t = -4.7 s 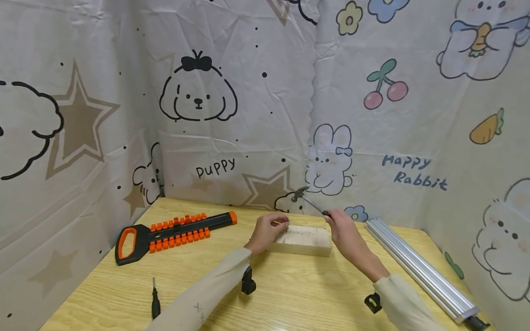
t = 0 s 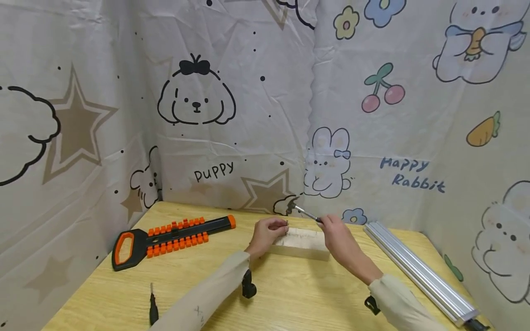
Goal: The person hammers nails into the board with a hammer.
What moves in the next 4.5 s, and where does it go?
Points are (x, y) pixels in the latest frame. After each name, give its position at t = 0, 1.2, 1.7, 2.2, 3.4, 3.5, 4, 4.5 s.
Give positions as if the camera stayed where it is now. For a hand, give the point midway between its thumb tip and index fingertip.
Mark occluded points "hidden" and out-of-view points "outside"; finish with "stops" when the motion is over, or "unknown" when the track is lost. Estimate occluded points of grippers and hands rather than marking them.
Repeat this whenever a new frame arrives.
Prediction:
small claw hammer: (311, 216) (320, 199) (317, 205) hidden (335, 234) (336, 232) (330, 224) (328, 225)
left hand: (287, 224) (288, 225) (288, 225) (288, 225) (263, 225) (255, 232) (249, 247) (253, 234)

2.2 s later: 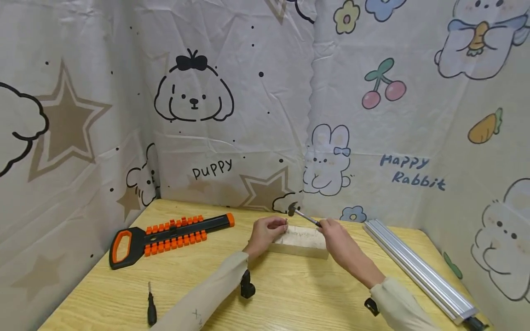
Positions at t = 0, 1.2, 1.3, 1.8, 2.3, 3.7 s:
small claw hammer: hidden (334, 232) (335, 230) (330, 221) (328, 223) (333, 222)
thin metal nail: hidden (249, 248) (249, 248) (247, 250) (247, 241) (292, 225)
left hand: (287, 223) (262, 223) (254, 230) (248, 245) (251, 232) (292, 217)

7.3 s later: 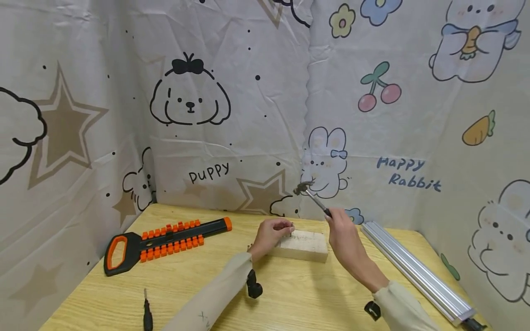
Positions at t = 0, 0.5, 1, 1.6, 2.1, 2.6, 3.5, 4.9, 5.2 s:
small claw hammer: (320, 203) (317, 215) (315, 227) (327, 228) (334, 233) (333, 234) (334, 232) (337, 227) (335, 226)
thin metal nail: hidden hidden hidden hidden (247, 253) (247, 253) (238, 252) (286, 215) (293, 218)
left hand: (293, 226) (293, 226) (292, 227) (289, 223) (262, 221) (247, 246) (241, 243) (287, 209) (294, 214)

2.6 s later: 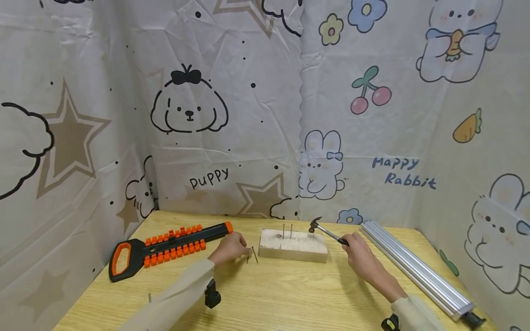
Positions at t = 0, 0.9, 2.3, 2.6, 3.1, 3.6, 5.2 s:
small claw hammer: (332, 234) (332, 233) (336, 227) (334, 226) (332, 226) (328, 223) (326, 213)
thin metal nail: (248, 256) (240, 255) (285, 217) (293, 219) (300, 232) stops
left hand: (248, 249) (243, 246) (286, 211) (293, 215) (301, 226) stops
right hand: (339, 242) (339, 239) (342, 233) (340, 233) (337, 232) (333, 230) (333, 223)

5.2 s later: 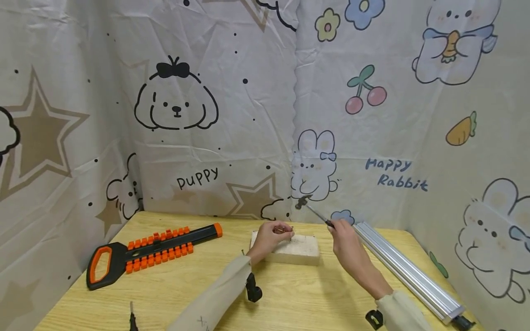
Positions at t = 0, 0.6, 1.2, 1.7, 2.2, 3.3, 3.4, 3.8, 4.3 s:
small claw hammer: (319, 215) (315, 226) (321, 211) (316, 218) hidden (316, 234) (316, 233) (318, 232) (317, 226)
left hand: (292, 230) (292, 231) (292, 231) (292, 232) (291, 232) (291, 233) (291, 232) (286, 228) (249, 228)

